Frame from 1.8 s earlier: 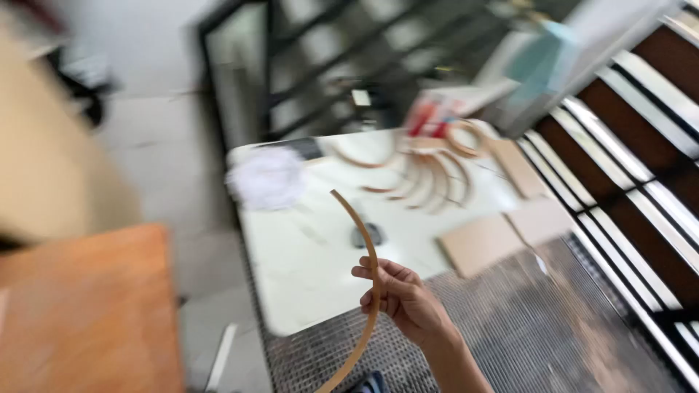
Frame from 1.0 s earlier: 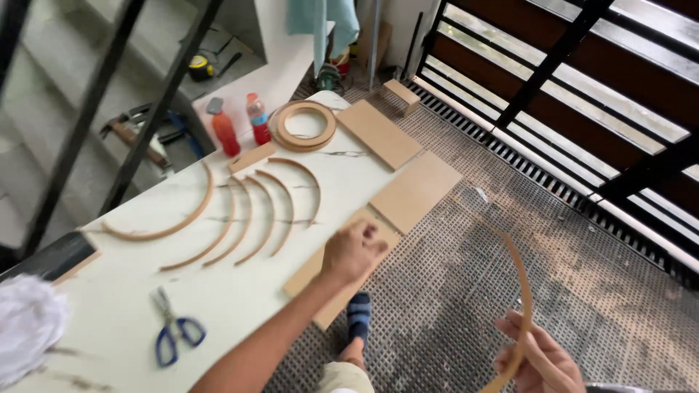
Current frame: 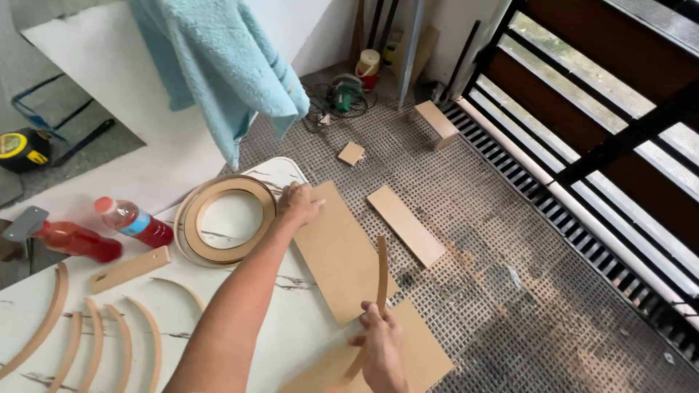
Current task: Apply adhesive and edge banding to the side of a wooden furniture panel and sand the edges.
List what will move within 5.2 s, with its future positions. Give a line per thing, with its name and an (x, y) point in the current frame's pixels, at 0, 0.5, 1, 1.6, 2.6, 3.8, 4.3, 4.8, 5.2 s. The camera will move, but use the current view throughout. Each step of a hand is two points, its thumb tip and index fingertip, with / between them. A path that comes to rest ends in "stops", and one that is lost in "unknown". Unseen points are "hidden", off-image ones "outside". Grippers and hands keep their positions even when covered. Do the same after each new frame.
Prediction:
wood edge banding strip: (381, 300) (394, 323) outside outside outside outside outside outside outside
wooden panel: (344, 251) (300, 229) outside outside outside outside outside outside outside
left hand: (324, 203)/(310, 189) (187, 259)/(154, 225) unknown
right hand: (372, 308)/(364, 308) (388, 301)/(375, 288) outside outside outside outside outside outside outside

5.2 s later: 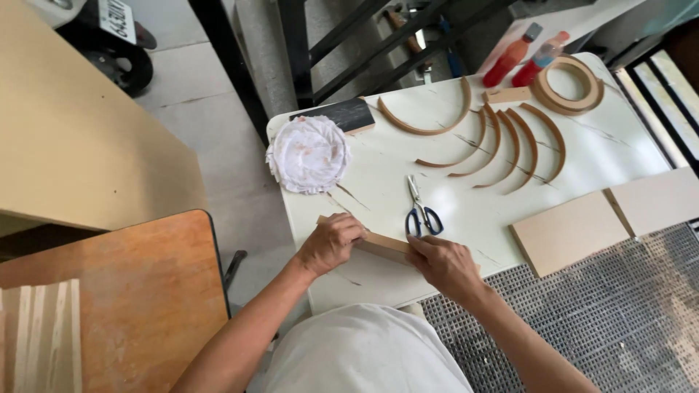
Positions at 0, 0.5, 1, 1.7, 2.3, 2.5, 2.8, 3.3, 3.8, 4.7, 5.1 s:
wood edge banding strip: (393, 245) (393, 251) (359, 232) (348, 237) (373, 240) (362, 247) (369, 226) (356, 227) (353, 235) (343, 217) (339, 210)
wooden panel: (391, 251) (390, 255) (358, 236) (344, 239) (373, 242) (361, 249) (364, 232) (353, 233) (353, 238) (371, 231) (355, 225)
black sanding block: (341, 117) (341, 117) (341, 117) (341, 117) (346, 125) (338, 119) (384, 120) (397, 123) (336, 160) (317, 207) (340, 189)
left hand: (357, 237)/(363, 237) (385, 251)/(389, 250) (403, 252)/(406, 249) (409, 252)/(410, 247) (322, 235)/(325, 223) (311, 240)/(303, 222) (298, 220)/(293, 207) (289, 220)/(288, 207) (298, 232)/(297, 221) (300, 217)/(300, 202) (294, 218)/(295, 204)
right hand: (407, 255)/(407, 237) (408, 259)/(410, 250) (413, 257)/(413, 245) (435, 241)/(432, 224) (367, 145)/(336, 104) (368, 145)/(345, 97) (390, 150)/(379, 125) (404, 142)/(381, 123) (340, 185)/(345, 141) (345, 242)/(314, 199) (368, 236)/(344, 187)

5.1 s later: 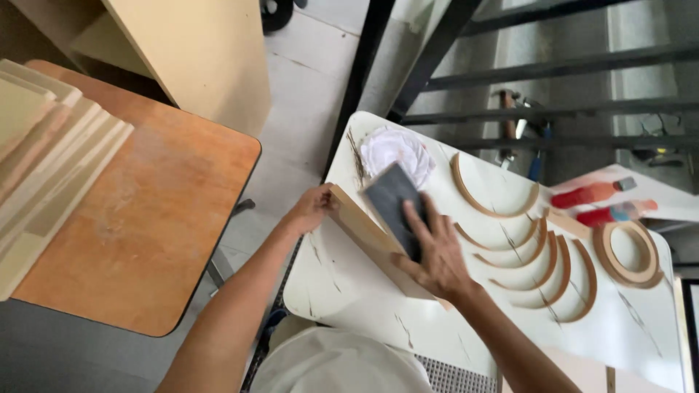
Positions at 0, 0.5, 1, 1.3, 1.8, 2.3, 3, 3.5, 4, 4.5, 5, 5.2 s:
wood edge banding strip: (377, 229) (377, 235) (376, 243) (365, 232) (347, 214) (378, 240) (404, 251) (442, 267) (416, 245) (403, 248) (347, 245) (340, 230)
wooden panel: (382, 251) (381, 252) (379, 252) (385, 260) (375, 259) (383, 253) (395, 259) (417, 304) (396, 296) (384, 301) (340, 287) (333, 267)
black sanding block: (398, 210) (425, 273) (407, 236) (366, 199) (396, 253) (440, 278) (492, 344) (472, 340) outside outside outside (460, 327)
left hand: (336, 208)/(345, 198) (339, 207)/(345, 195) (337, 210)/(343, 197) (332, 210)/(335, 202) (336, 217)/(339, 200) (343, 217)/(351, 206) (362, 213)/(349, 194) (343, 236)/(336, 205) (317, 237)/(305, 204) (292, 240)/(278, 211) (276, 266)/(277, 255) (264, 249)/(264, 236)
right hand: (394, 267)/(403, 210) (427, 312)/(437, 257) (404, 289)/(409, 231) (360, 245)/(363, 191) (399, 293)/(397, 238) (430, 323)/(434, 267) (457, 347)/(510, 340) (438, 343)/(479, 335) (490, 327)/(504, 304) (495, 320)/(514, 288) (439, 292)/(447, 279) (423, 329)/(463, 306)

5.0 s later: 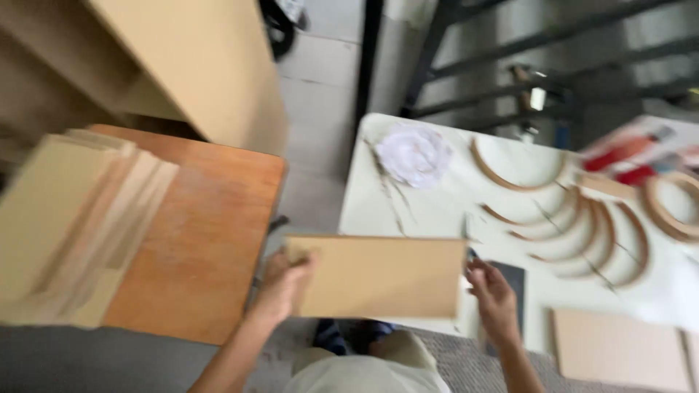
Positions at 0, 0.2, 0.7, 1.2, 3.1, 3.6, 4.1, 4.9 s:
wood edge banding strip: (377, 238) (372, 223) (431, 263) hidden (299, 143) hidden hidden hidden
wooden panel: (375, 277) (364, 260) (422, 273) (381, 269) (299, 190) (282, 223) (275, 213) (264, 182)
black sanding block: (506, 300) (500, 311) (560, 269) (390, 238) (527, 289) (486, 292) (439, 294) (396, 261)
left hand: (314, 262)/(315, 253) (302, 247)/(301, 236) (372, 245)/(373, 236) (364, 257)/(367, 247) (255, 129)/(254, 137) (308, 165)/(302, 162) (296, 163)/(285, 138) (425, 329)/(416, 281)
right hand: (475, 278)/(483, 265) (468, 322)/(507, 295) (534, 276)/(574, 244) (394, 282)/(393, 228) (555, 301)/(585, 273) unknown

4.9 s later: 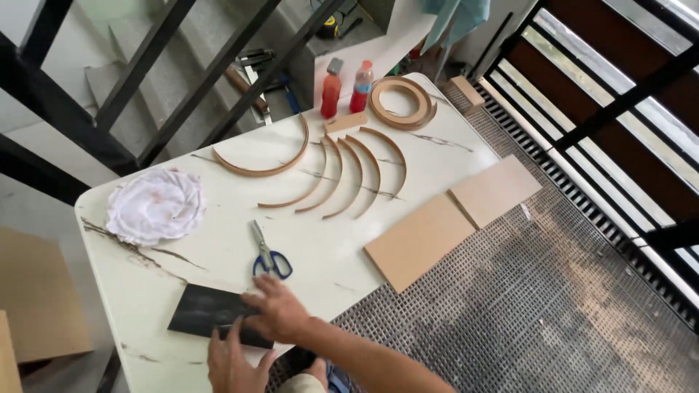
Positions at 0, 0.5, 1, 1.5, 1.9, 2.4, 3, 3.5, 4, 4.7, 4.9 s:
black sanding block: (221, 316) (208, 304) (194, 290) (178, 275) stops
wooden panel: (495, 191) (495, 191) (524, 190) (488, 155) (286, 313) (280, 308) (293, 300) (277, 330) (295, 295) (297, 299) (309, 292)
wood edge banding strip: (401, 159) (401, 159) (401, 159) (401, 159) (401, 159) (401, 159) (401, 159) (408, 134) (393, 183) (377, 192) (356, 243)
right hand: (251, 325)/(248, 294) (503, 247)/(511, 244) (505, 214)/(503, 215) (500, 193)/(499, 181) (338, 283)/(313, 280) (323, 281)/(297, 284) (374, 177)/(375, 164) (408, 129)/(404, 128) (369, 159)/(358, 166) (370, 137)/(334, 126) (303, 220)/(277, 202)

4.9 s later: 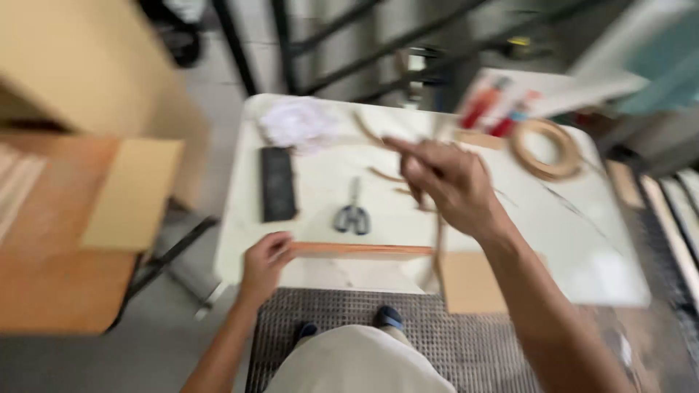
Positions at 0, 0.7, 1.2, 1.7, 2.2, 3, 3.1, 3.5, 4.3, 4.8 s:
wooden panel: (360, 251) (327, 249) (321, 249) (326, 244) (324, 244) (346, 248) (347, 249) (356, 250) (374, 252) (373, 254)
wood edge banding strip: (439, 213) (326, 230) (328, 236) (333, 235) (329, 237) (346, 243) (346, 243) (354, 243) (377, 247) (374, 250)
left hand: (288, 251)/(282, 235) (277, 248)/(272, 229) (275, 247)/(273, 235) (275, 247)/(273, 231) (276, 240)/(286, 242) (331, 252)/(327, 245) (335, 251)/(333, 248) (344, 249)/(343, 248) (399, 252)/(398, 250) (383, 253)/(389, 240)
right hand: (404, 165)/(388, 141) (317, 240)/(312, 225) (324, 248)/(316, 234) (329, 244)/(319, 232) (331, 247)/(323, 233) (359, 249)/(354, 236) (360, 251)/(354, 237) (368, 252)/(363, 241) (420, 256)/(415, 245) (429, 259)/(424, 247)

